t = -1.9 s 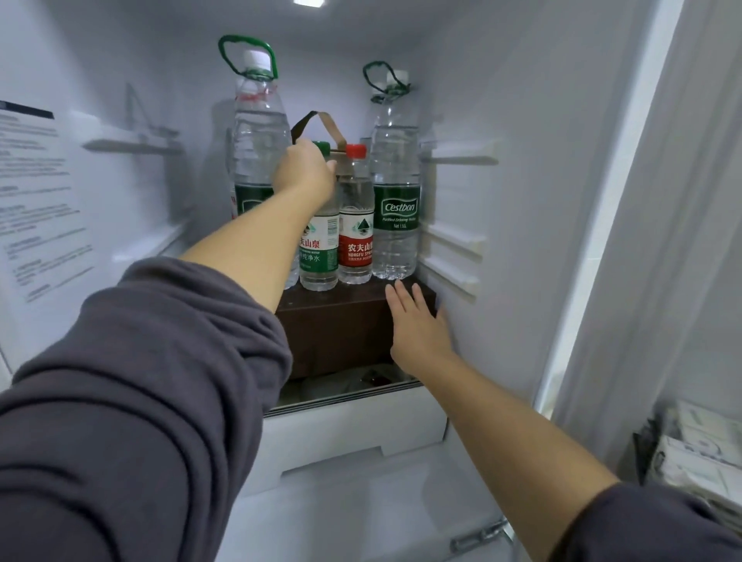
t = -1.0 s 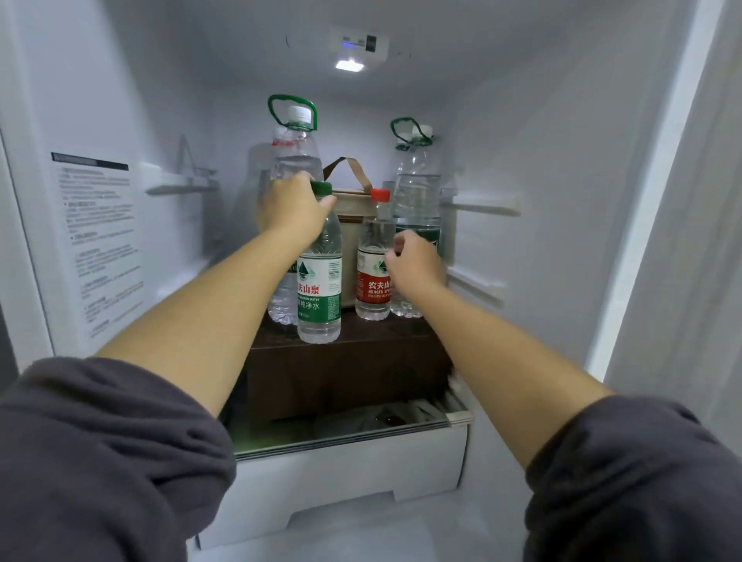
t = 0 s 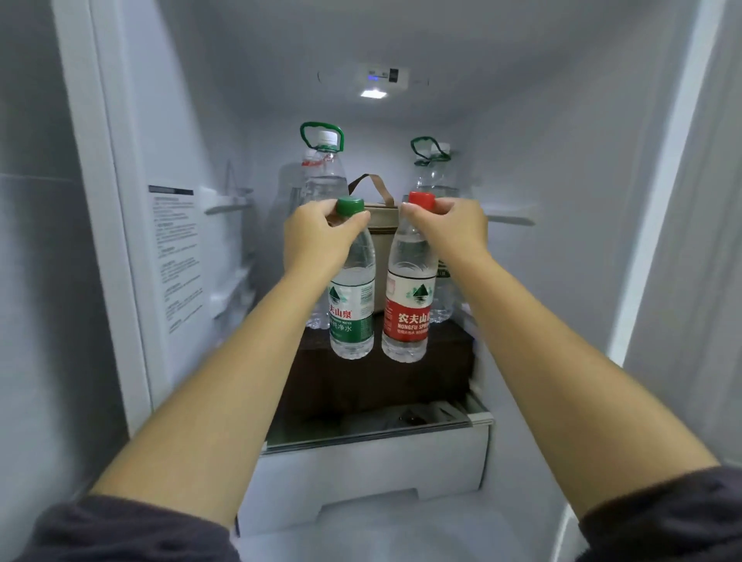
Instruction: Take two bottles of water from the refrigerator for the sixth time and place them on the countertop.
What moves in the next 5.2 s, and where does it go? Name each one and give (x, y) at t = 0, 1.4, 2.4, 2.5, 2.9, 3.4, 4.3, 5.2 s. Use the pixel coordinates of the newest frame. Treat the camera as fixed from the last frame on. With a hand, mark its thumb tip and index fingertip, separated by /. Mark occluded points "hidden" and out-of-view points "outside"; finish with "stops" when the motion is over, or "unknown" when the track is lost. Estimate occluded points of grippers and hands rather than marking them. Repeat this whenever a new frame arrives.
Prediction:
small water bottle with green cap and green-white label: (351, 283) (356, 509) (350, 511) (350, 510) (352, 506) (402, 530) hidden hidden
small water bottle with red cap and red-white label: (410, 282) (426, 482) (442, 494) (440, 494) (445, 501) (520, 560) hidden hidden
left hand: (366, 210)/(360, 210) (372, 454)/(354, 434) outside/(348, 506) outside/(348, 504) outside/(361, 535) outside/(398, 550) unknown
right hand: (402, 199)/(411, 216) (415, 441)/(423, 426) (415, 550)/(430, 512) (418, 556)/(432, 520) (407, 545)/(426, 531) outside unknown

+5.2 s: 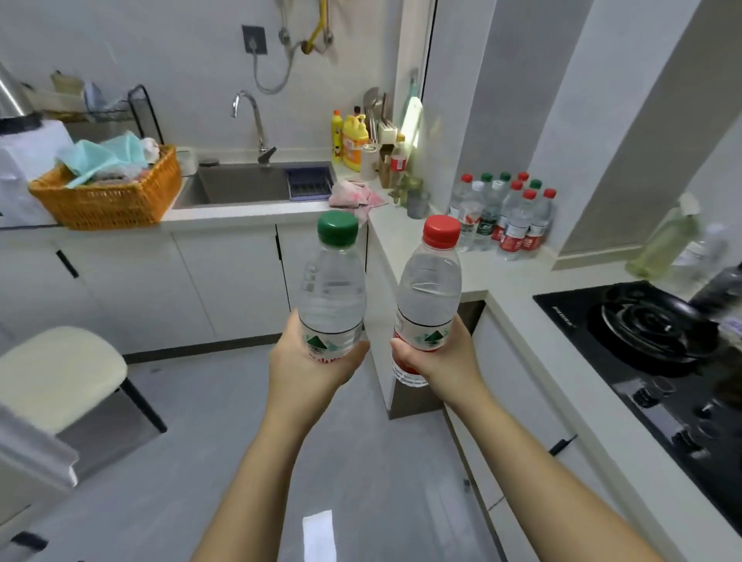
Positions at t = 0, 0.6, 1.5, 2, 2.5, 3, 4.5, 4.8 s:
small water bottle with green cap and green-white label: (332, 294) (419, 220) (485, 198) (471, 209) (467, 231) (470, 232) (479, 227) (480, 226)
small water bottle with red cap and red-white label: (427, 299) (485, 239) (524, 211) (504, 212) (504, 230) (500, 232) (501, 225) (502, 222)
left hand: (364, 345)/(334, 324) (433, 265)/(411, 244) (488, 234)/(474, 224) (476, 237)/(463, 233) (474, 257)/(460, 243) (471, 256)/(462, 247) (473, 253)/(448, 222) (474, 251)/(448, 223)
right hand: (391, 343)/(405, 320) (452, 268)/(464, 254) (498, 239)/(511, 229) (484, 238)/(499, 227) (484, 256)/(494, 251) (485, 262)/(498, 259) (490, 257)/(501, 259) (490, 253)/(504, 256)

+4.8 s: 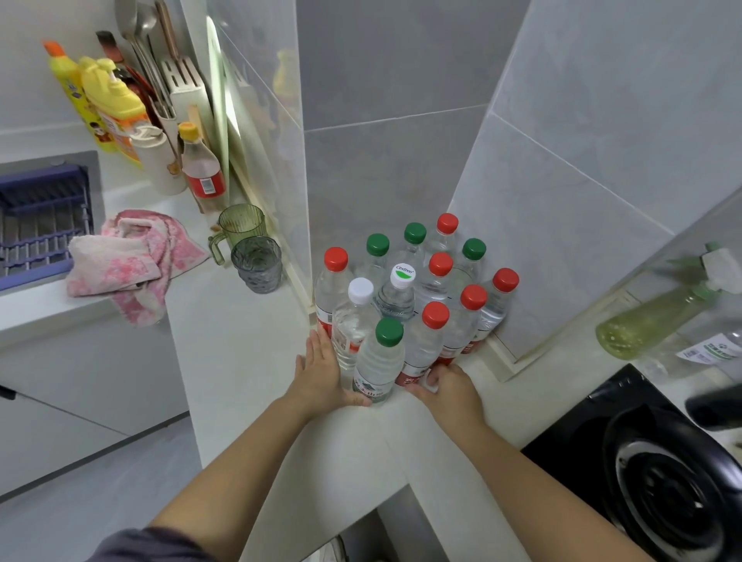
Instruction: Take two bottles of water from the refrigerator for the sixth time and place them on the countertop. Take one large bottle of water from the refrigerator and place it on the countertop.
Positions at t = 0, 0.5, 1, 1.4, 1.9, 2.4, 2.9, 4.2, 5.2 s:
left hand: (375, 401)/(320, 324) (378, 402)/(321, 324) (387, 404)/(329, 324) (386, 403)/(318, 332) (381, 459)/(329, 393) outside unknown
right hand: (405, 384)/(430, 387) (404, 384)/(425, 383) (404, 384)/(427, 383) (406, 387)/(426, 380) (420, 433)/(437, 400) outside/(362, 489) outside unknown

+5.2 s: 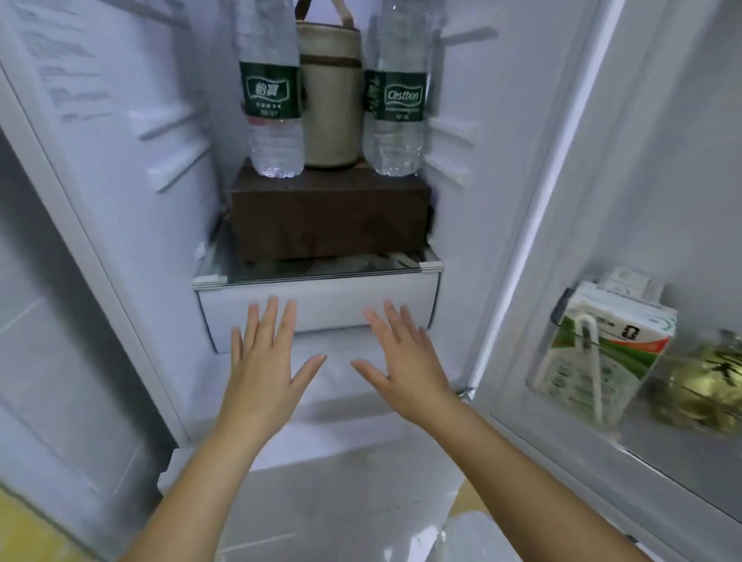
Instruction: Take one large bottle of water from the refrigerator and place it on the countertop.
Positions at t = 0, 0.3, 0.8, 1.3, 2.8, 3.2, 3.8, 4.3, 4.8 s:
large water bottle with green label and green handle: (270, 70) (270, 70) (268, 56) (268, 59) (325, 69) (351, 203) (348, 286) (336, 283) (315, 281)
left hand: (321, 352)/(288, 297) (294, 219)/(255, 174) (304, 133)/(248, 108) (300, 139)/(252, 120) (324, 192)/(279, 130) (335, 301)/(308, 238) (341, 369)/(320, 316) (340, 362)/(321, 296) (327, 379)/(304, 311)
right hand: (355, 357)/(368, 305) (327, 233)/(343, 189) (342, 215)/(351, 172) (343, 215)/(351, 172) (310, 5)/outside (354, 169)/(392, 156) (348, 263)/(384, 242) (357, 230)/(369, 222) (333, 224)/(329, 218)

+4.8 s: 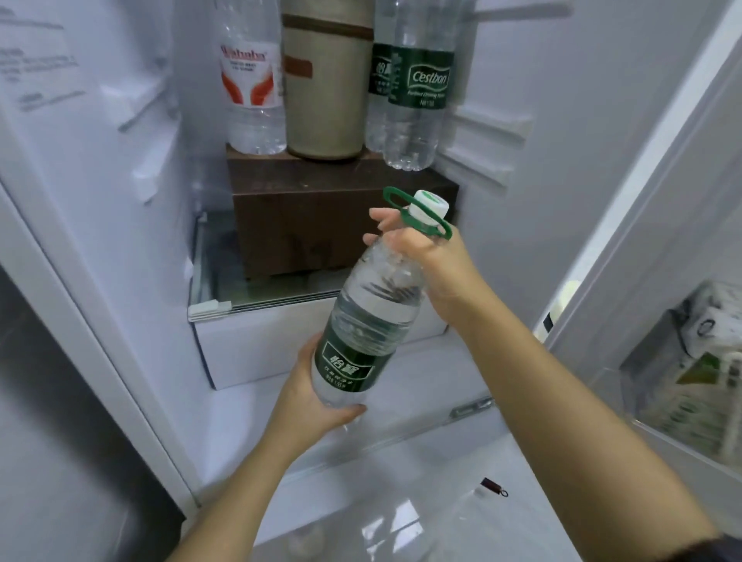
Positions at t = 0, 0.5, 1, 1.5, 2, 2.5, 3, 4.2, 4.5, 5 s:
large water bottle with green label and green handle: (373, 311) (464, 373) outside hidden hidden hidden hidden hidden hidden hidden
left hand: (367, 413)/(330, 335) (417, 453)/(393, 369) outside unknown
right hand: (386, 237)/(377, 230) (504, 304)/(498, 300) outside unknown

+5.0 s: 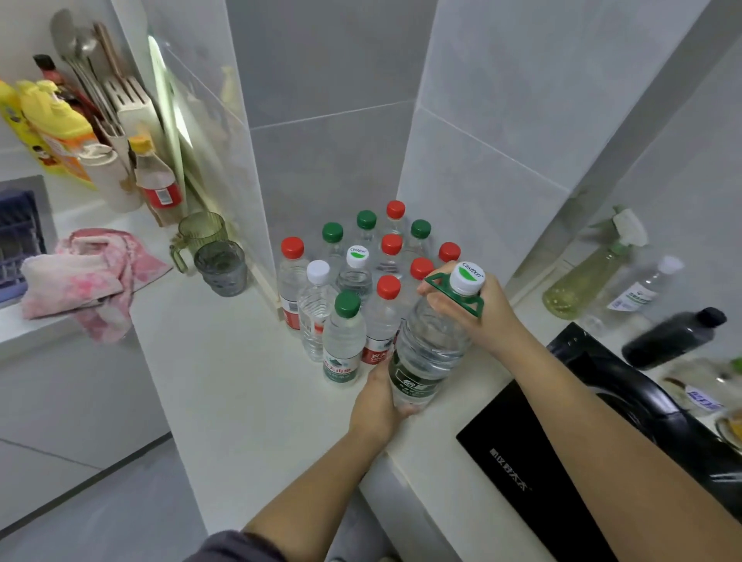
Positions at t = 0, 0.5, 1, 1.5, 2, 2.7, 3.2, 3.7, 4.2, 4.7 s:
large water bottle with green label and green handle: (432, 340) (466, 314) (475, 299) (473, 300) (475, 300) (476, 308) (476, 308) hidden hidden hidden
left hand: (430, 404)/(404, 358) (454, 380)/(430, 340) (451, 365)/(429, 340) (452, 364)/(424, 344) (447, 366)/(421, 340) (430, 440)/(408, 384) outside unknown
right hand: (430, 299)/(428, 285) (467, 270)/(469, 260) (477, 251)/(477, 245) (476, 252)/(481, 240) (478, 257)/(494, 237) (452, 401)/(469, 355) outside/(322, 534) unknown

